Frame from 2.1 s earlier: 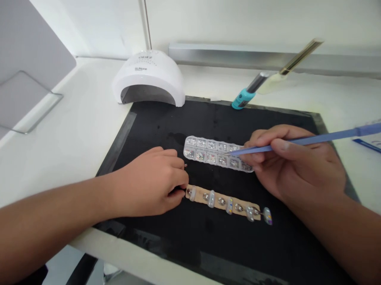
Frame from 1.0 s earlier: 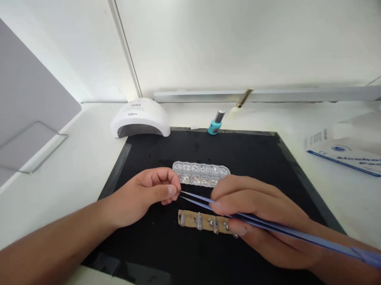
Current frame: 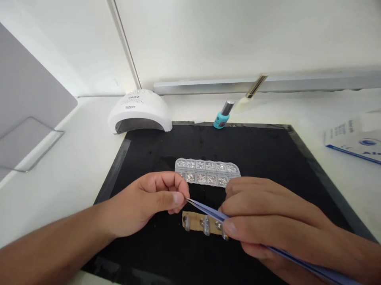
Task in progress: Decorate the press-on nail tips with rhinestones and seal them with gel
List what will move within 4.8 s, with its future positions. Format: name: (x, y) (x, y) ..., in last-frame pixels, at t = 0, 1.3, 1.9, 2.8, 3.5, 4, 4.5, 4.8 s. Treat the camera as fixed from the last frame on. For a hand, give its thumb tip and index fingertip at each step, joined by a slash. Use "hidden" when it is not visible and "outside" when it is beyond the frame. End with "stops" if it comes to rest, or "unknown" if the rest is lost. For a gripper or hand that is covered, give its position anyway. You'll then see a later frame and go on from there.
left hand: (188, 195)/(184, 202) (190, 202)/(186, 207) (164, 211)/(174, 219) (164, 223)/(175, 231) stops
right hand: (238, 239)/(225, 237) (243, 240)/(229, 235) (235, 243)/(222, 251) (226, 244)/(217, 248) (226, 245)/(216, 246) (227, 246)/(217, 247) (227, 244)/(216, 247) (226, 243)/(216, 245)

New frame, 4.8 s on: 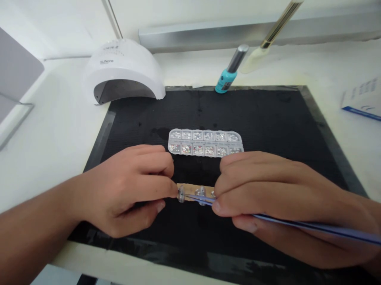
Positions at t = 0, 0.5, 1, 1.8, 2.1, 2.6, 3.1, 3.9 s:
blue tweezers: (274, 220) (275, 216) (348, 117) outside (378, 99) (316, 112) (303, 156) (269, 167)
clear rhinestone case: (205, 143) (205, 143) (205, 143) (218, 147) (215, 150) (219, 151) stops
left hand: (161, 193)/(172, 200) (159, 192)/(172, 200) (160, 152)/(160, 160) (215, 151)/(217, 142) (213, 160)/(211, 150) (219, 148)/(211, 154) (216, 137)/(217, 147) (216, 139)/(218, 148)
right hand: (231, 213)/(218, 215) (237, 212)/(221, 212) (284, 126)/(275, 131) (339, 111)/(330, 124) (320, 109)/(301, 120) (289, 121)/(275, 136) (256, 159)/(241, 155) (247, 166)/(235, 171)

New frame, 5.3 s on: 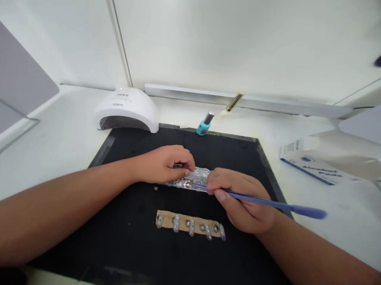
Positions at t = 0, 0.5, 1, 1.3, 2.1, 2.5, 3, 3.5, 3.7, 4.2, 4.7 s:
blue tweezers: (256, 200) (262, 220) (222, 236) (217, 233) (213, 231) (214, 215) (227, 180) (229, 178) (229, 178) (241, 179) (256, 184)
left hand: (187, 171)/(192, 174) (177, 164)/(184, 162) (151, 229)/(158, 205) (152, 227)/(157, 208) (148, 229)/(158, 218) (147, 229)/(157, 219) (147, 229)/(159, 221) (147, 227)/(156, 218) (147, 226)/(154, 215) (148, 227)/(156, 215) (148, 200)/(157, 191)
right hand: (217, 191)/(209, 194) (211, 208)/(202, 216) (192, 224)/(183, 231) (188, 221)/(181, 229) (189, 228)/(181, 232) (197, 215)/(186, 221) (216, 178)/(210, 175) (215, 178)/(211, 174) (216, 176)/(212, 173) (220, 178)/(211, 177) (224, 182)/(219, 189)

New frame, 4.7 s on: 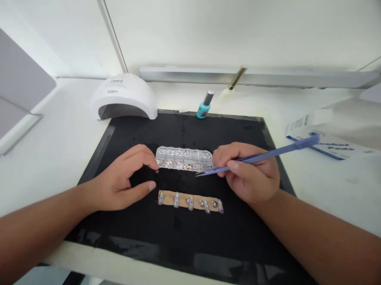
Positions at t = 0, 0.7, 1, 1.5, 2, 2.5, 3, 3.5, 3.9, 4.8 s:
blue tweezers: (257, 158) (253, 159) (246, 161) (236, 176) (229, 178) (235, 174) (272, 217) (264, 231) (229, 230) (226, 231)
clear rhinestone case: (184, 159) (192, 161) (192, 161) (194, 162) (194, 162) (193, 160) (184, 158) stops
left hand: (151, 181)/(159, 172) (191, 156)/(194, 156) (190, 155)/(192, 158) (190, 156)/(192, 159) (190, 156)/(192, 159) (189, 154)/(192, 158) (182, 137)/(187, 133) (141, 178)/(147, 179) (143, 189)/(151, 193) (142, 198)/(155, 208)
right hand: (224, 160)/(220, 167) (219, 162)/(214, 169) (217, 163)/(208, 162) (210, 169)/(204, 168) (207, 170)/(199, 169) (213, 170)/(203, 167) (218, 199)/(206, 208) (203, 210)/(192, 226) (191, 214)/(181, 219) (186, 214)/(179, 220)

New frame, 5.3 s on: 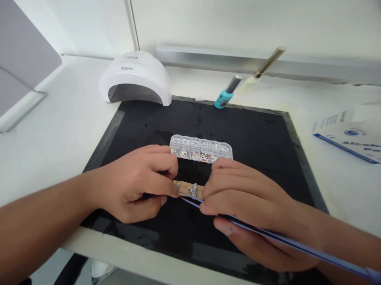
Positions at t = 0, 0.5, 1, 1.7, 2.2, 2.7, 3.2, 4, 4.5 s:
blue tweezers: (271, 235) (314, 158) (334, 140) hidden (282, 178) (274, 183) stops
clear rhinestone case: (201, 150) (201, 150) (201, 150) (201, 150) (201, 150) (201, 150) (204, 151) (201, 138) (203, 121)
left hand: (161, 189)/(173, 201) (162, 190)/(173, 200) (159, 159)/(151, 164) (163, 139)/(162, 129) (167, 146)/(167, 135) (172, 150)/(173, 137) (181, 160)/(202, 155) (183, 146)/(204, 134) (192, 124)/(202, 102)
right hand: (216, 210)/(206, 215) (284, 144)/(266, 157) (275, 125)/(269, 124) (357, 156)/(360, 127) (263, 170)/(263, 154) (259, 171)/(256, 156) (283, 170)/(256, 159) (289, 175)/(261, 156) (299, 178)/(273, 153)

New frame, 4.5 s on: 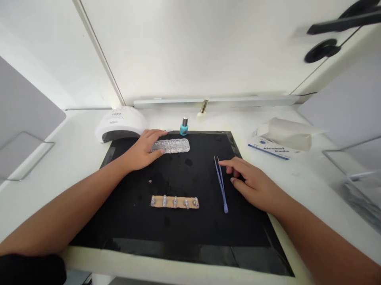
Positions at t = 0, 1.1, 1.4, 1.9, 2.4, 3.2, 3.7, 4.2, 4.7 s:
teal gel bottle with silver cap: (184, 127) (169, 123) (151, 158) (156, 166) (157, 167) (151, 166) stops
left hand: (162, 149)/(167, 133) (172, 132)/(169, 127) (157, 168)/(153, 161) (160, 174)/(159, 168) (161, 175)/(160, 169) (155, 174)/(155, 167) stops
right hand: (235, 177)/(217, 162) (232, 175)/(218, 164) (231, 171)/(222, 159) (155, 166)/(157, 161) (156, 159)/(170, 166) (155, 159)/(161, 162) (157, 161)/(160, 160) (157, 162)/(159, 162) (159, 161)/(156, 160)

